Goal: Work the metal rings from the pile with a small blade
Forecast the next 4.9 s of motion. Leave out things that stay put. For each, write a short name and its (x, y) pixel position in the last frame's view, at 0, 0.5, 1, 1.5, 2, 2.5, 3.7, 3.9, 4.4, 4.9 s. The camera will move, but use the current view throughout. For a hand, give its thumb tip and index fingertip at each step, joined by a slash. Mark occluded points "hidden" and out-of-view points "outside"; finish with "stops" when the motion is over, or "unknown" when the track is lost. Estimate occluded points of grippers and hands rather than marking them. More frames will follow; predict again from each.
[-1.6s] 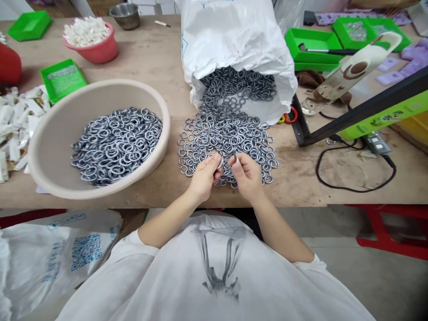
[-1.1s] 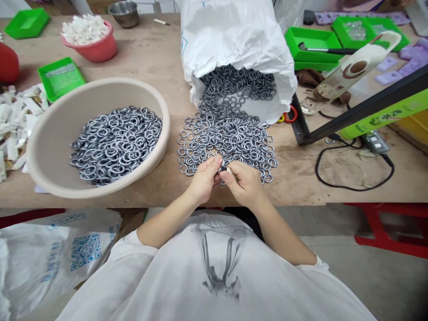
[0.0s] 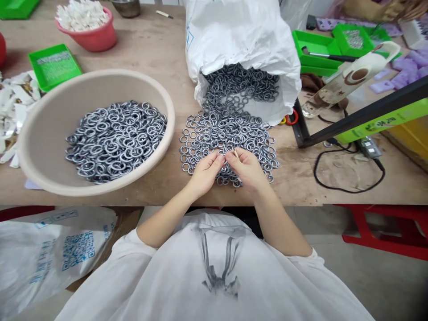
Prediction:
small blade with white handle: (236, 154) (235, 155) (227, 165) (228, 146) (228, 153) (239, 161) (218, 143) (219, 138) (243, 156) (232, 164)
metal ring: (223, 158) (223, 158) (224, 162) (208, 165) hidden hidden hidden hidden hidden hidden
metal ring: hidden hidden hidden hidden (216, 156) (224, 163) hidden hidden (232, 160) (227, 162)
left hand: (229, 156)/(225, 165) (226, 152)/(218, 171) (224, 152)/(216, 172) (212, 163)/(213, 173) (213, 156)/(212, 158) (232, 157)/(222, 169) (113, 136)/(118, 119) (138, 141)/(138, 130) (237, 154)/(228, 166) (232, 160)/(222, 169)
right hand: (225, 152)/(230, 163) (228, 159)/(231, 169) (220, 169)/(230, 180) (218, 146)/(226, 149) (217, 152)/(221, 161) (228, 161)/(229, 160) (213, 147)/(215, 144) (215, 141)/(218, 146) (233, 156)/(233, 160) (230, 167)/(231, 178)

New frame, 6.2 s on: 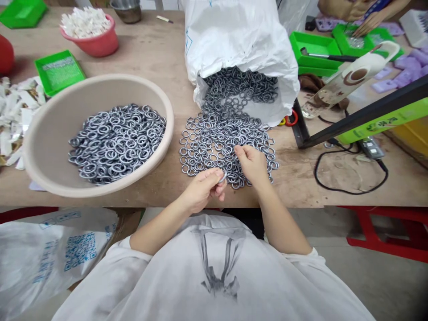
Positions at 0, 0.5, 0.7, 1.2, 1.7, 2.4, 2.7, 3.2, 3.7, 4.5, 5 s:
small blade with white handle: (227, 155) (228, 145) (232, 162) (229, 169) (222, 168) (235, 151) (237, 160) (234, 160) (224, 170) (222, 154) (220, 151)
metal ring: hidden (214, 150) (217, 166) (220, 164) (219, 163) hidden hidden hidden hidden hidden hidden
metal ring: hidden hidden hidden hidden hidden (224, 158) (223, 162) (221, 164) (220, 164) (192, 163) hidden
left hand: (227, 168)/(218, 182) (203, 160)/(207, 161) (221, 156)/(222, 173) (226, 156)/(218, 170) (225, 159)/(217, 173) (213, 159)/(214, 165) (224, 157)/(224, 170) (225, 156)/(218, 172) (226, 155)/(216, 172) (189, 152)/(196, 159) (206, 154)/(203, 163)
right hand: (233, 146)/(238, 162) (215, 146)/(214, 155) (221, 161)/(217, 166) (223, 169)/(227, 178) (221, 165)/(231, 179) (224, 149)/(224, 161) (224, 157)/(226, 168) (225, 161)/(222, 163) (219, 170)/(228, 182) (219, 156)/(220, 153) (219, 153)/(221, 154)

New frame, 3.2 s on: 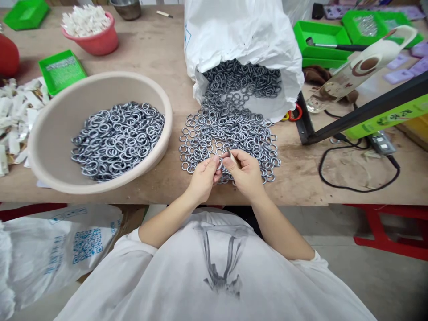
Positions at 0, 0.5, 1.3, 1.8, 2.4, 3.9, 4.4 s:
small blade with white handle: (233, 158) (223, 167) (223, 152) (220, 149) hidden (244, 150) (234, 136)
metal ring: (219, 161) (219, 162) (191, 161) hidden hidden hidden hidden
metal ring: hidden hidden hidden hidden (227, 161) (147, 142) hidden
left hand: (223, 153)/(217, 169) (224, 153)/(215, 169) (188, 150)/(195, 157) (205, 151)/(203, 161) (231, 157)/(223, 168) (149, 141)/(158, 135) (207, 159)/(212, 153)
right hand: (223, 159)/(222, 161) (218, 167)/(228, 180) (219, 153)/(221, 150) (219, 151)/(221, 152) (225, 166)/(224, 156) (233, 146)/(237, 153) (225, 139)/(228, 147)

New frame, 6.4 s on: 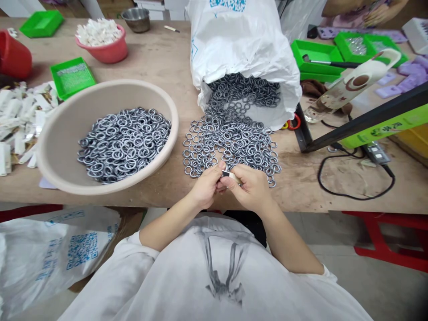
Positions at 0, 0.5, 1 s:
small blade with white handle: (231, 176) (246, 156) (290, 159)
metal ring: (224, 168) (223, 181) (206, 198)
left hand: (228, 161)/(220, 180) (227, 173)/(230, 189) (210, 195)/(211, 203)
right hand: (223, 176)/(238, 187) (235, 154)/(248, 165) (287, 161)/(289, 154)

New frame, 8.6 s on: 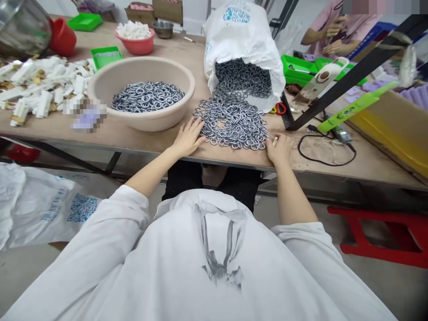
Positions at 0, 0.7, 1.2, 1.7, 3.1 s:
left hand: (205, 138)/(203, 123) (197, 176)/(200, 175) (186, 172)/(186, 174) (211, 145)/(214, 130) (209, 135)/(210, 135)
right hand: (267, 139)/(273, 137) (233, 182)/(232, 181) (239, 185)/(239, 185) (265, 153)/(263, 157) (276, 142)/(273, 137)

